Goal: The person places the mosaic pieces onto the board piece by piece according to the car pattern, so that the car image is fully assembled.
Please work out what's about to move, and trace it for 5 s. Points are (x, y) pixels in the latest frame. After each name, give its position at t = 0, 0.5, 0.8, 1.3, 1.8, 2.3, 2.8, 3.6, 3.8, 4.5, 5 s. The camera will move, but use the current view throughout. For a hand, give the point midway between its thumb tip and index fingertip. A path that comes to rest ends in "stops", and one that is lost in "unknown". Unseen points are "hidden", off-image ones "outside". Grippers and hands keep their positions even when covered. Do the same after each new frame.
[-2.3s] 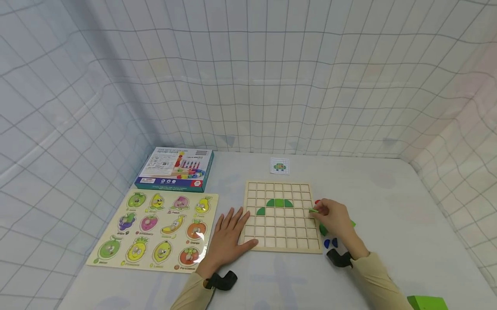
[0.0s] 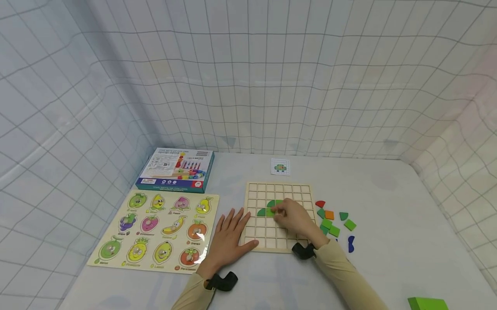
orange square tile: (329, 215) (329, 215) (329, 214) (330, 213) (330, 214) (330, 213) (330, 213) (332, 215) (332, 214) (330, 213) (298, 212)
right hand: (265, 215) (287, 215) (306, 213) (318, 214) (319, 214) (320, 214) (320, 214) (321, 215) (321, 215) (317, 213) (289, 213)

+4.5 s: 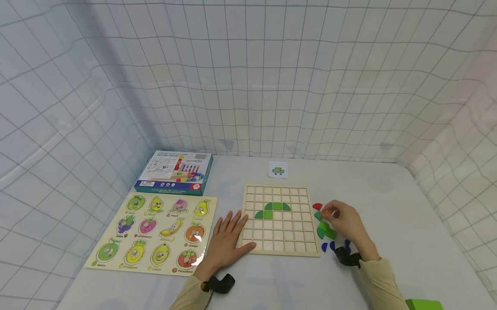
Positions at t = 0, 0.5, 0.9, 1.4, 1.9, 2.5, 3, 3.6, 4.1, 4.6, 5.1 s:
orange square tile: (327, 214) (296, 214) (282, 215) stops
right hand: (315, 215) (287, 215) (274, 214) (271, 213) (271, 214) (271, 212) (272, 214) (284, 212) (312, 205) (309, 206) (314, 208)

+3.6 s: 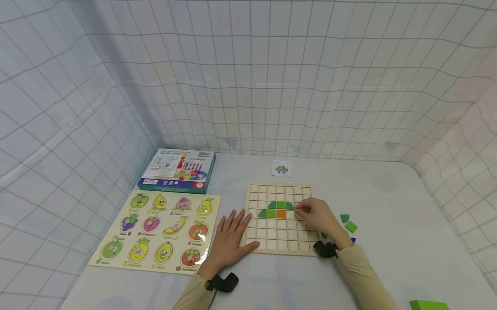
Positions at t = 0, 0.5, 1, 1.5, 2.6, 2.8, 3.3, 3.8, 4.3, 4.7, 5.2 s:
red quarter-circle tile: (322, 205) (322, 205) (321, 204) (326, 204) (317, 203) (310, 204) (296, 207) (292, 210) (292, 212) stops
right hand: (287, 211) (316, 205) (313, 205) (318, 207) (305, 204) (298, 206) (286, 209) (283, 213) (283, 213) (284, 215) (287, 216)

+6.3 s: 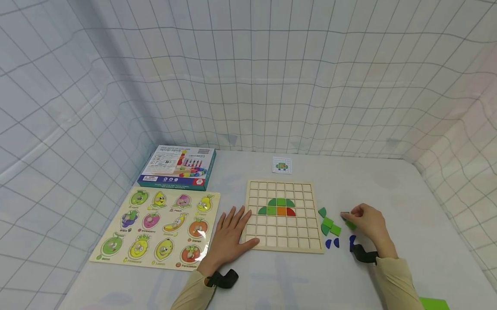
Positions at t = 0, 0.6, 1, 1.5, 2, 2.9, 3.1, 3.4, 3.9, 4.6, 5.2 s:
dark green quarter-circle tile: (344, 215) (344, 213) (344, 213) (343, 213) (338, 209) (301, 213) stops
right hand: (340, 216) (336, 214) (336, 215) (335, 214) (327, 210) (293, 212) (292, 211) (292, 210) (293, 212) (313, 212) (320, 224)

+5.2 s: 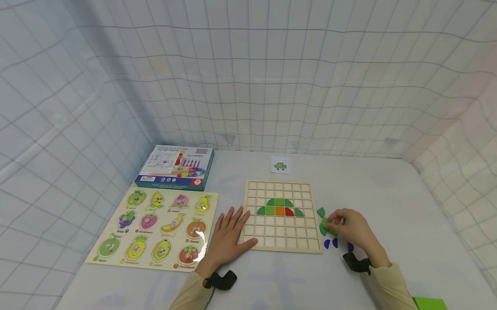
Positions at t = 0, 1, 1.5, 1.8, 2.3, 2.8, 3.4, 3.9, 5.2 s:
dark green quarter-circle tile: (323, 229) (327, 226) (327, 227) (327, 228) (316, 220) (276, 220) (260, 218) stops
right hand: (318, 224) (321, 230) (320, 232) (320, 232) (307, 223) (270, 221) (254, 218) (253, 218) (295, 212)

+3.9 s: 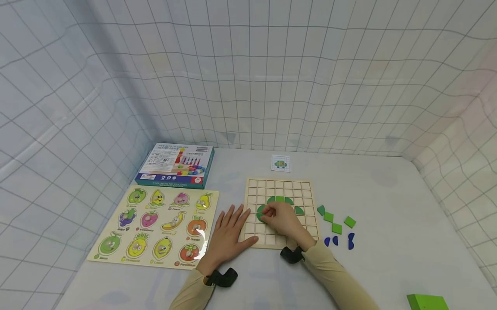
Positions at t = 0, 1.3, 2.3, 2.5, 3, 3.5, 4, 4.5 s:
light green square tile: (328, 217) hidden (329, 217) (329, 217) (329, 219) (309, 216) (278, 218) (270, 218)
right hand: (253, 217) (295, 210) (320, 217) (320, 217) (319, 220) (298, 218) (272, 217) (264, 217)

